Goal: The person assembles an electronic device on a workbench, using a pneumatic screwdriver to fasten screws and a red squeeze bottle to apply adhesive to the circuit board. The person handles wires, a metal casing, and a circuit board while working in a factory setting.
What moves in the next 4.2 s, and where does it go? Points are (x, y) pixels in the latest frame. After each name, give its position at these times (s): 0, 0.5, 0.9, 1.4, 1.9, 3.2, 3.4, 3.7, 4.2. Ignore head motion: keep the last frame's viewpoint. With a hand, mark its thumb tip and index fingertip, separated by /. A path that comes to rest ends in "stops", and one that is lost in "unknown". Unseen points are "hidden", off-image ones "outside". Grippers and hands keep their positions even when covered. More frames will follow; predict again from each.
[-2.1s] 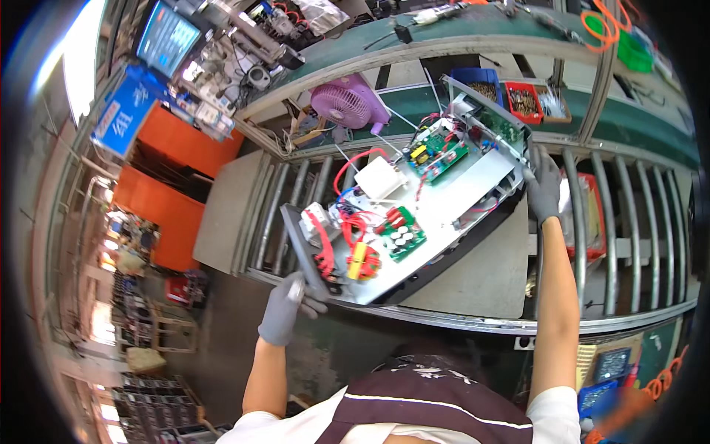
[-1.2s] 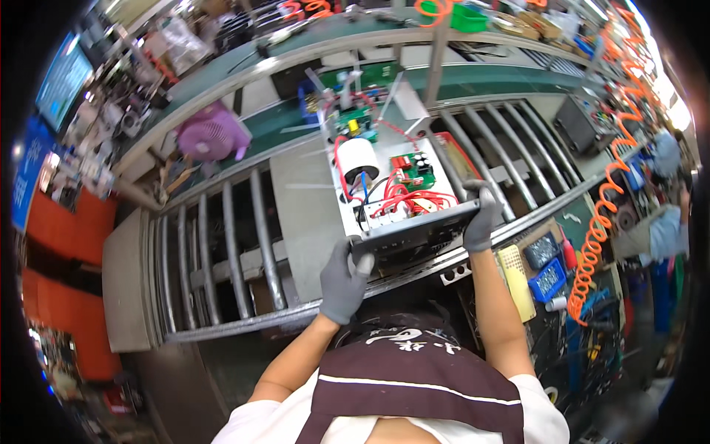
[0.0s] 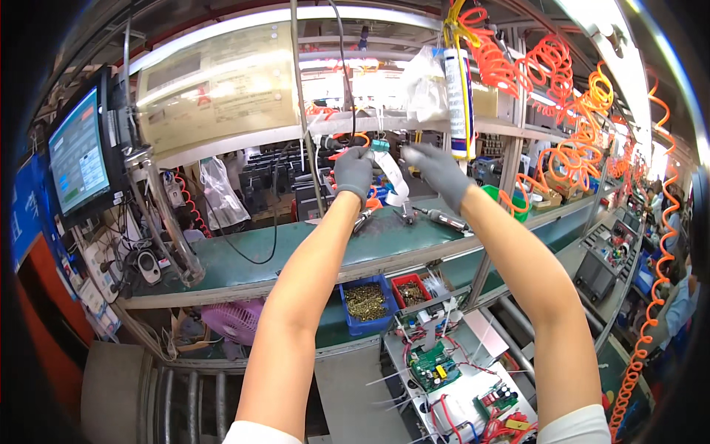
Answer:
open metal device chassis with circuit boards: (466, 383) (466, 383) (466, 383) (466, 383) (466, 383) (445, 389) (447, 390) (454, 389) (455, 384)
long white label strip: (392, 175) (396, 191) (402, 178) (396, 197) (433, 294) (444, 442) (439, 440) (437, 434) (451, 386)
left hand: (370, 155)/(371, 153) (366, 152)/(370, 154) (370, 153)/(374, 153) (374, 173)/(376, 174) (400, 258)/(407, 257) (390, 433)/(406, 428) (386, 430)/(401, 425) (383, 419)/(399, 411) (419, 341)/(423, 332)
right hand: (405, 149)/(405, 151) (373, 126)/(370, 138) (389, 148)/(392, 146) (392, 182)/(395, 169) (429, 277)/(423, 263) outside/(525, 439) outside/(526, 439) outside/(530, 440) (539, 341)/(536, 332)

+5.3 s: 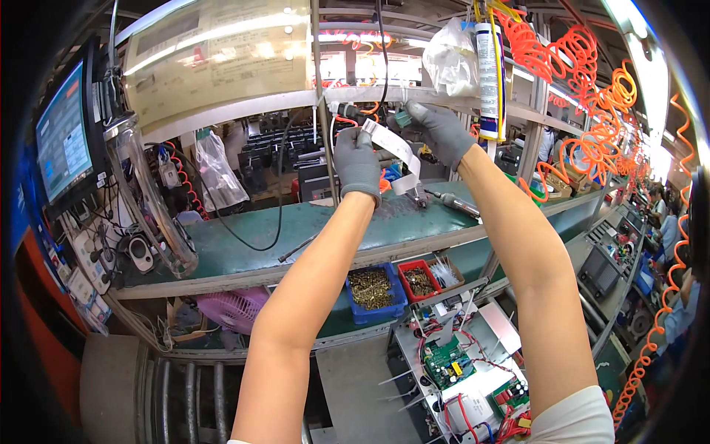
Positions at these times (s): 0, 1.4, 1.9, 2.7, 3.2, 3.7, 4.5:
open metal device chassis with circuit boards: (472, 377) (472, 377) (472, 377) (483, 408) (492, 417) stops
small white roll of stickers: (593, 438) (593, 438) (593, 438) (593, 438) (593, 438) outside outside
left hand: (365, 130)/(365, 130) (361, 115)/(363, 116) (386, 420)/(391, 416) outside outside outside outside
right hand: (409, 103)/(399, 110) (390, 101)/(386, 110) (577, 385)/(565, 355) outside/(538, 439) outside outside outside

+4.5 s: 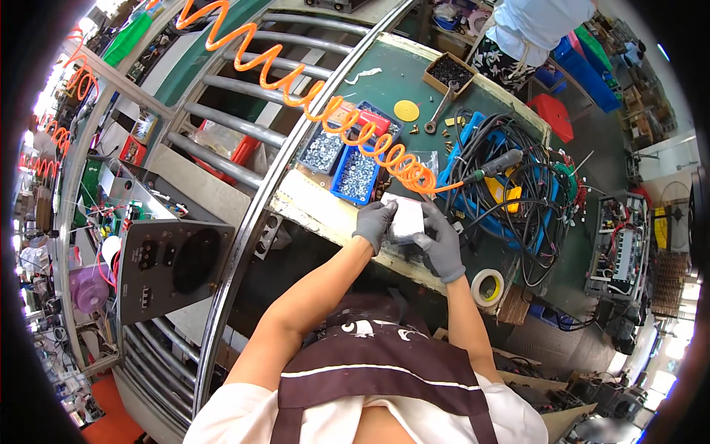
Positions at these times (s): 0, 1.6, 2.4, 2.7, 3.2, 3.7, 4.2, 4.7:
small white roll of stickers: (406, 216) (397, 202) stops
translucent rectangular sticker: hidden (209, 286) (179, 278) (179, 277) (179, 276) (175, 278) hidden hidden
left hand: (394, 202)/(394, 208) (209, 296)/(212, 290) (174, 286)/(181, 283) (174, 284)/(182, 283) (173, 282)/(182, 283) (182, 293)/(196, 300) (183, 317)/(190, 315) (129, 316)/(129, 311)
right hand: (415, 237)/(422, 208) (214, 274)/(209, 258) (180, 269)/(181, 261) (179, 268)/(180, 261) (177, 269)/(176, 259) (177, 269)/(176, 259) (188, 286)/(180, 284) (252, 280)/(243, 268)

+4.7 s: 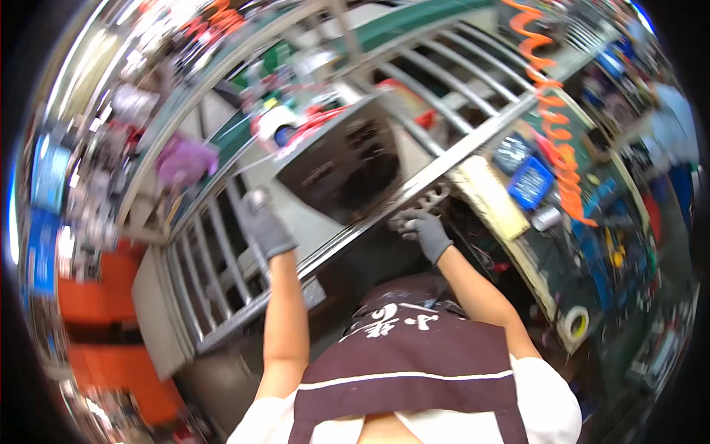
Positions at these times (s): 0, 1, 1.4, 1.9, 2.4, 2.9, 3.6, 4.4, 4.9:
black power cable: hidden (599, 260) (640, 278) hidden (620, 411) (465, 346) (366, 305) (417, 277) (423, 257)
left hand: (253, 196)/(253, 192) (299, 160)/(278, 151) (296, 152)/(277, 147) (343, 182)/(319, 159) (464, 264)/(504, 274) (342, 271)/(346, 255) (342, 264)/(355, 273) (416, 263)/(408, 245) (423, 233)/(439, 235)
right hand: (406, 228)/(399, 216) (619, 245)/(622, 261) (656, 265)/(658, 260) unknown

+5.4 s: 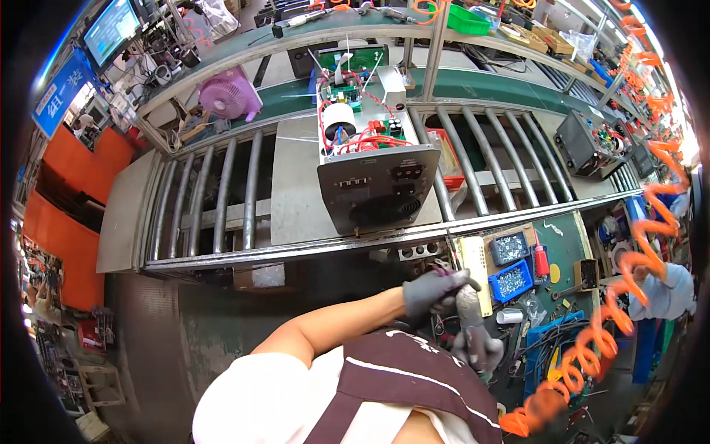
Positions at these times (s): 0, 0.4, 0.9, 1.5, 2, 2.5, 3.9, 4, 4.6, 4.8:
black power cable: (444, 297) (425, 289) (423, 297) (412, 240) (411, 238) (412, 239) (404, 237) stops
pneumatic screwdriver with orange coiled hose: (472, 324) (468, 292) (457, 270) (448, 268) (441, 265) (439, 283) (433, 270) (434, 280) (424, 267) (422, 267)
left hand: (467, 273)/(477, 289) (435, 258)/(442, 273) (430, 268)/(429, 278) (414, 179)/(429, 183) (412, 185)/(424, 188) (407, 184)/(418, 186) (398, 178)/(415, 185) (399, 180)/(413, 189) (399, 186)/(410, 192) (402, 187)/(410, 195)
right hand: (493, 347)/(464, 343) (480, 307)/(460, 283) (472, 278)/(450, 261) (457, 279)/(445, 243) (448, 281)/(439, 239) (447, 300)/(438, 255) (437, 289)/(433, 244) (440, 298)/(436, 251) (426, 289)/(428, 241) (427, 286)/(425, 242)

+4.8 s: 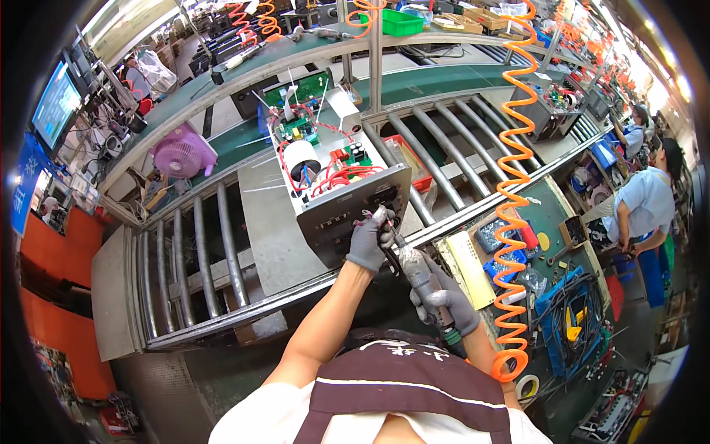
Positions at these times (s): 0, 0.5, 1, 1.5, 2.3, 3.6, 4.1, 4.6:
black power cable: (392, 261) (388, 263) (403, 260) (403, 256) (405, 255) (406, 236) (417, 242) (419, 242)
pneumatic screwdriver with orange coiled hose: (425, 285) (424, 288) (439, 311) (438, 304) (441, 296) (438, 280) (442, 303) (447, 310)
left hand: (381, 209)/(391, 215) (374, 222)/(381, 219) (388, 215)/(392, 210) (387, 216)/(391, 211) (389, 220)/(388, 209) (383, 210)/(394, 208) (369, 224)/(380, 226) (379, 219)/(389, 219)
right hand: (434, 300)/(418, 258) (432, 305)/(419, 259) (448, 331)/(433, 279) (449, 323)/(434, 276) (456, 305)/(432, 269) (447, 295)/(432, 254) (458, 320)/(435, 275) (463, 328)/(440, 283)

